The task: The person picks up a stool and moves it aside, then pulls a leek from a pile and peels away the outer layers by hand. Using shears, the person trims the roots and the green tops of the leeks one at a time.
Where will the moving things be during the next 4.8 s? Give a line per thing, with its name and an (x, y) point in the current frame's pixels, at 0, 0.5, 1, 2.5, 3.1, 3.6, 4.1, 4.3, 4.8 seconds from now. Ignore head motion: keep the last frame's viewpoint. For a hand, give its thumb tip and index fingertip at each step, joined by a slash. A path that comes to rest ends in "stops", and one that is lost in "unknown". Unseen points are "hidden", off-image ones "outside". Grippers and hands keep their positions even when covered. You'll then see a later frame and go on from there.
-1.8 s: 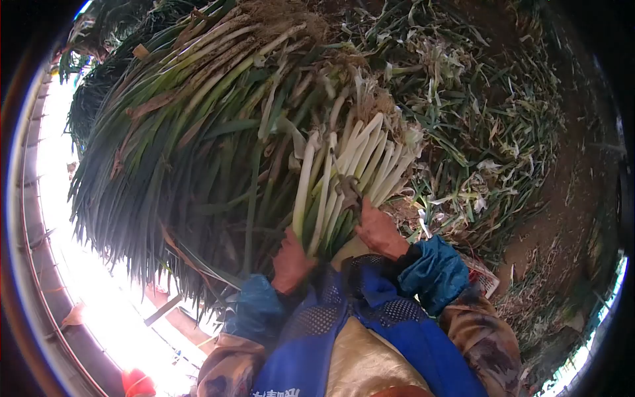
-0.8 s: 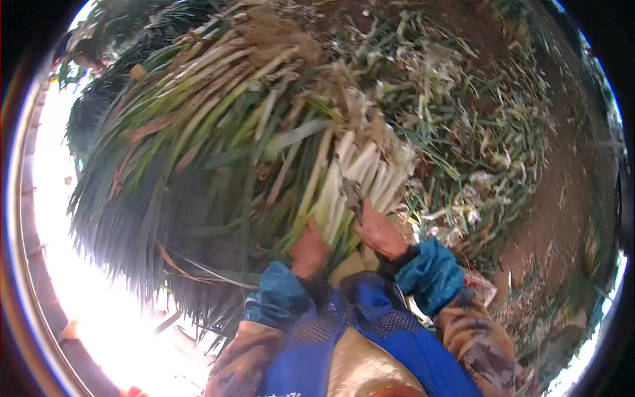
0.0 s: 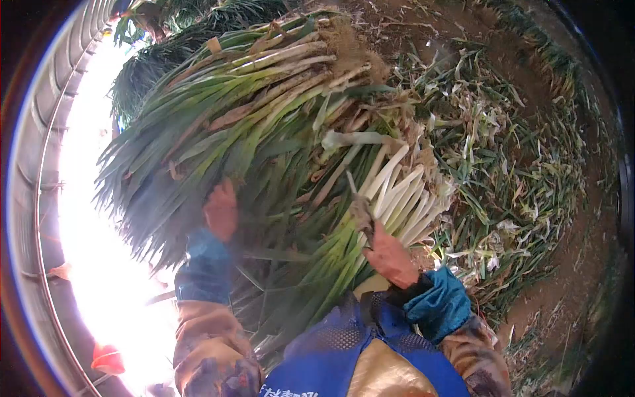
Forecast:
shears-like metal trimming tool: (361, 211) (347, 218) (334, 217) (360, 221) (345, 212) (347, 203) (355, 196) (377, 211) (396, 204)
leek with green leaves: (256, 149) (306, 171) (306, 169) (332, 174) (324, 241) (319, 245) (328, 242) (347, 205) (360, 219)
left hand: (224, 202)/(224, 180) (302, 247)/(302, 235) (300, 190)/(291, 178) (326, 191)/(321, 183) (321, 251)/(322, 240) (316, 255)/(315, 236) (321, 252)/(317, 231) (344, 210)/(339, 183) (344, 245)/(342, 230)
right hand: (366, 249)/(375, 224) (359, 253)/(368, 228) (346, 256)/(356, 226) (366, 255)/(376, 236) (358, 248)/(365, 228) (355, 233)/(363, 220) (360, 226)/(370, 211) (378, 242)/(388, 226) (396, 239)/(403, 225)

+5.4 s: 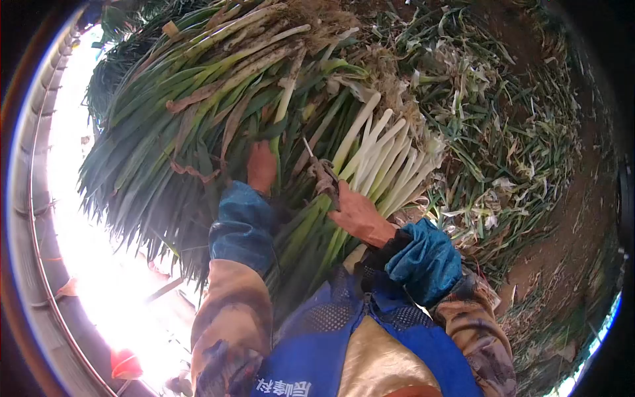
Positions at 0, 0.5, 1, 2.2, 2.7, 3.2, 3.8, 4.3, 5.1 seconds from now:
shears-like metal trimming tool: (322, 177) (308, 200) (306, 178) (332, 133) (341, 163) (339, 158) (328, 174) (314, 214) (350, 140)
leek with green leaves: (274, 142) (281, 150) (274, 156) (287, 206) (297, 227) (333, 183) (346, 172) stops
leek with green leaves: hidden hidden hidden (217, 122) (217, 122) (217, 122) (242, 126) (287, 165) (308, 169)
left hand: (270, 154)/(266, 143) (286, 169)/(270, 164) (279, 169)/(262, 160) (289, 219)/(286, 209) (301, 239)/(295, 225) (331, 225)/(326, 214) (234, 137)/(232, 131) (282, 181)/(269, 172) (297, 186)/(289, 176)
right hand: (333, 213)/(342, 188) (326, 239)/(333, 206) (323, 218)/(330, 187) (344, 168)/(357, 139) (349, 201)/(361, 177) (342, 189)/(354, 170) (336, 211)/(348, 186) (332, 252)/(339, 217) (361, 173)/(370, 156)

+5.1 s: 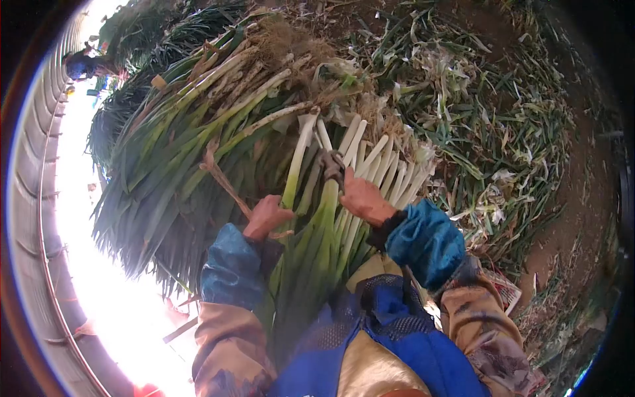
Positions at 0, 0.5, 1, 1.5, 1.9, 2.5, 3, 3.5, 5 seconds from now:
shears-like metal trimming tool: (331, 165) (337, 151) (313, 192) (312, 224) (315, 223) (314, 229) (310, 204) (315, 197) (345, 185)
leek with green leaves: (288, 198) (304, 199) (273, 202) stops
slender leek with green leaves: (238, 137) (238, 137) (238, 145) (278, 184) (283, 195) (275, 203) (272, 194) (283, 201) (294, 197)
left hand: (290, 215)/(282, 206) (311, 226)/(301, 218) (228, 156)/(228, 149) (275, 199)/(273, 185) (267, 190)/(262, 187) (275, 216)/(258, 196) (274, 209)/(266, 201) (286, 212)/(280, 203) (291, 215)/(288, 194)
right hand: (346, 194)/(353, 176) (350, 183)/(358, 168) (329, 226)/(333, 195) (331, 258)/(336, 223) (336, 254)/(338, 223) (335, 262)/(336, 234) (327, 235)/(334, 212) (332, 231)/(338, 207) (357, 216)/(365, 196)

